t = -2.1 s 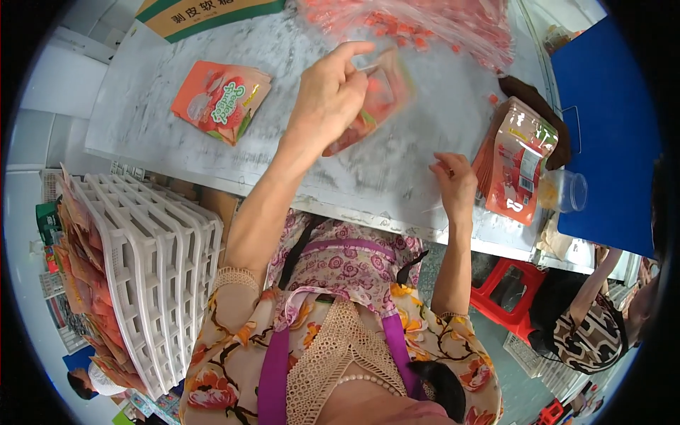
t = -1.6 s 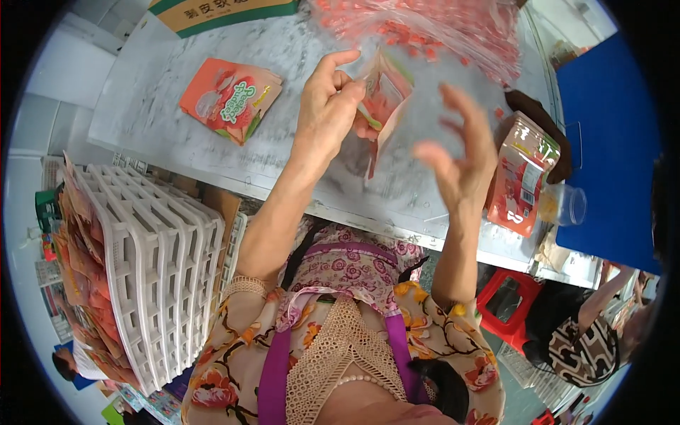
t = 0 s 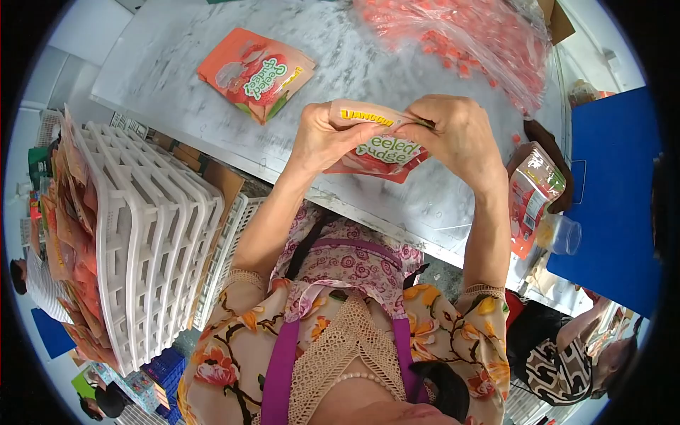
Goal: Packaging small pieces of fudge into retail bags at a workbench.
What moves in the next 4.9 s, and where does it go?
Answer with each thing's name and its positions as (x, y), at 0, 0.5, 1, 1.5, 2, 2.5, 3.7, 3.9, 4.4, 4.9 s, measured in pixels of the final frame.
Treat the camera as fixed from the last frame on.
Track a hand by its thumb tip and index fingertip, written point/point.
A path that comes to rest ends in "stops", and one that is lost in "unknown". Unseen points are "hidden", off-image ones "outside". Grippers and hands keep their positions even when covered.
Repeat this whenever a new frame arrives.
red Peeled Fudge pouch: (377, 140) (371, 147) (316, 166) (228, 191) (102, 229) (66, 257) hidden hidden hidden hidden
large clear bag of fudge: (465, 37) (465, 37) (465, 37) (465, 37) (465, 37) (465, 37) (444, 26) (449, 33) (448, 49) (448, 49)
left hand: (378, 131)/(382, 116) (368, 142)/(373, 132) (310, 147)/(308, 134) (118, 250)/(89, 234) (82, 248)/(58, 236) (58, 284)/(50, 272) (332, 120)/(342, 106) (407, 84)/(421, 65) (365, 37)/(371, 29) (424, 144)/(445, 126)
right hand: (403, 136)/(414, 125) (385, 148)/(409, 137) (360, 139)/(386, 121) (271, 159)/(269, 129) (59, 176)/(69, 145) (39, 234)/(44, 220) (490, 70)/(492, 71) (498, 72)/(499, 75) (459, 87)/(465, 79) (442, 159)/(450, 144)

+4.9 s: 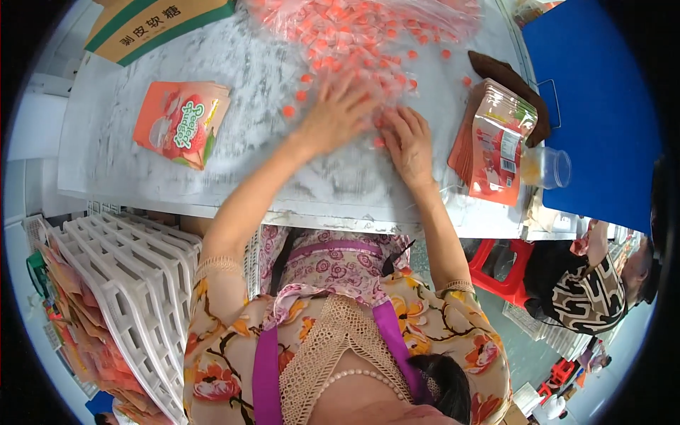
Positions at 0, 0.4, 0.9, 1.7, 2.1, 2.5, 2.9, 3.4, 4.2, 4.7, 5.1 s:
bunch of wrapped red fudge pieces: (380, 125) (399, 160) (399, 169) (395, 175) stops
bunch of wrapped red fudge pieces: hidden hidden hidden (380, 108) (374, 113) (370, 116) (367, 115) (369, 116) (369, 116) (369, 116) (365, 120)
left hand: (365, 124)/(380, 97) (325, 92)/(339, 78) (378, 180)/(386, 161) (377, 93)/(386, 72) (350, 99)/(362, 85) (336, 94)/(345, 79) (345, 99)/(358, 87) (343, 125)/(359, 89) (339, 111)/(349, 78) (332, 125)/(349, 87) (338, 137)/(351, 97)
right hand: (389, 132)/(392, 113) (430, 165)/(426, 150) (423, 168)/(415, 149) (417, 102)/(410, 83) (411, 106)/(402, 89) (411, 111)/(399, 95) (407, 121)/(400, 99) (410, 139)/(404, 95) (455, 180)/(463, 158) (413, 143)/(419, 113) (380, 141)/(381, 100)

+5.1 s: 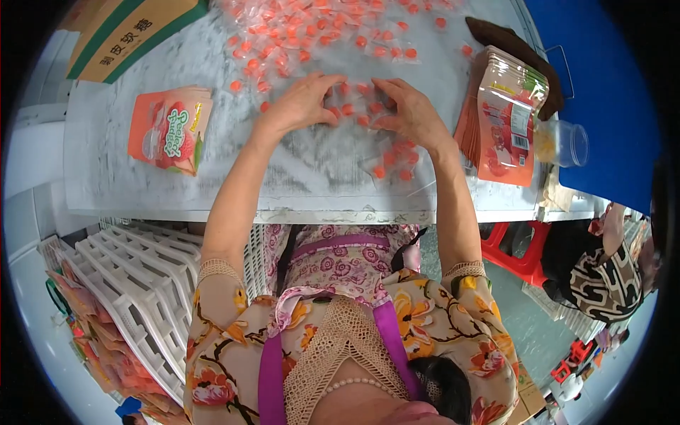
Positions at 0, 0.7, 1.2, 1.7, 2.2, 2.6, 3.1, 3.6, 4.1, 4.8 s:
red Peeled Fudge pouch: (170, 130) (170, 130) (170, 130) (170, 130) (170, 130) (170, 126) (170, 130) (162, 143) (169, 159) (181, 168)
bunch of wrapped red fudge pieces: (357, 104) (312, 174) (294, 182) stops
bunch of wrapped red fudge pieces: hidden hidden (239, 100) (237, 118) (243, 145) (228, 156) (228, 156) (228, 156) (236, 178) (284, 123)
left hand: (332, 124)/(342, 80) (285, 160)/(282, 118) (261, 102)/(260, 74) (251, 128)/(247, 88) (269, 151)/(263, 112) (204, 143)/(184, 126) (190, 149)/(188, 147) (182, 163)/(180, 160) (156, 172)/(158, 160) (201, 155)/(198, 148)
right hand: (377, 124)/(374, 79) (335, 153)/(316, 127) (308, 67)/(288, 58) (309, 80)/(284, 73) (306, 113)/(279, 106) (330, 141)/(311, 126) (243, 159)/(223, 148) (207, 163)/(198, 159) (270, 198)/(239, 168) (290, 182)/(273, 156)

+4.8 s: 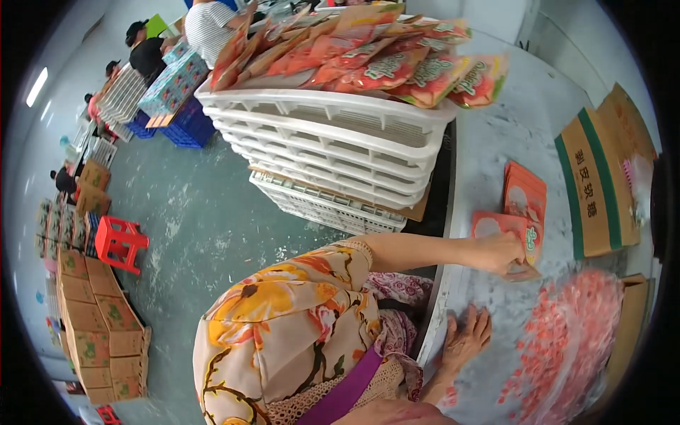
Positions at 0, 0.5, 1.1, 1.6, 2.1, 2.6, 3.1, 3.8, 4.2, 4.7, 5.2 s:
red Peeled Fudge pouch: (501, 239) (496, 261) (488, 269) (498, 281) (510, 287) (540, 316) (519, 329) (517, 330) (519, 354) (513, 372) (513, 370)
bunch of wrapped red fudge pieces: (448, 396) (448, 396) (448, 396) (448, 396) (448, 396) (448, 396) (453, 391) (464, 388) (475, 390) (519, 404) (515, 388)
bunch of wrapped red fudge pieces: (478, 348) (478, 348) (478, 348) (478, 348) (478, 348) (454, 345) hidden hidden hidden hidden hidden
bunch of wrapped red fudge pieces: (502, 334) (502, 339) (510, 318) (515, 330) hidden hidden hidden hidden hidden hidden hidden
left hand: (506, 265)/(510, 264) (507, 303)/(506, 296) (496, 314)/(497, 311) (503, 307)/(509, 311) (515, 317)/(516, 318) (549, 311)/(553, 308) (531, 319)/(538, 318) (526, 319)/(535, 318) (523, 341)/(531, 340) (517, 367)/(520, 367) (519, 374)/(524, 373)
right hand: (453, 316)/(475, 308) (500, 328)/(504, 327) (524, 322)/(523, 320) (502, 325)/(508, 321) (514, 332)/(531, 324) (451, 335)/(473, 340) (454, 383)/(462, 388) (456, 378)/(471, 381) (472, 386)/(482, 387) (525, 414)/(526, 411) (516, 391)/(521, 390)

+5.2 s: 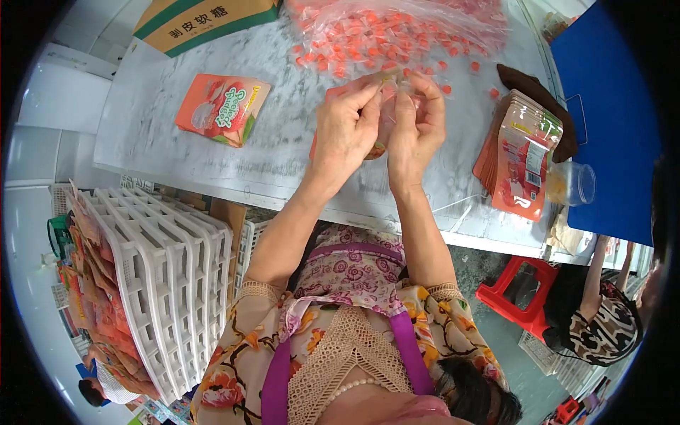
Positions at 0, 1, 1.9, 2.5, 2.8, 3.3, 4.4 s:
red Peeled Fudge pouch: (367, 112) (338, 91) (374, 132) (325, 140) (301, 157) (309, 180) (292, 205)
left hand: (378, 96)/(383, 84) (317, 70)/(315, 43) (339, 106)/(343, 108) (280, 136)/(283, 130) (285, 141)/(288, 126) (298, 156)/(295, 141) (278, 191)/(272, 181)
right hand: (408, 94)/(411, 82) (397, 89)/(412, 30) (391, 124)/(391, 115) (382, 119)/(385, 115) (346, 125)/(348, 110) (324, 133)/(334, 115) (295, 181)/(304, 156)

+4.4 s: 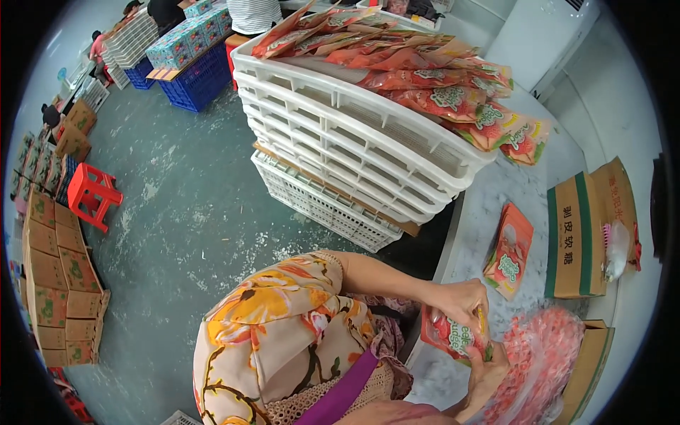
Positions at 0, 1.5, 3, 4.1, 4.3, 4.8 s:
red Peeled Fudge pouch: (455, 334) (564, 228) hidden hidden hidden hidden
bunch of wrapped red fudge pieces: hidden hidden (459, 376) (429, 401) stops
left hand: (472, 332)/(476, 325) (508, 132)/(523, 132) (469, 336)/(486, 341) (454, 356)/(467, 360) (454, 362)/(467, 369) (426, 388)/(438, 398)
right hand: (473, 344)/(485, 353) (589, 264)/(587, 256) (470, 387)/(477, 386) (437, 405)/(441, 401) outside/(441, 417) outside/(431, 420)

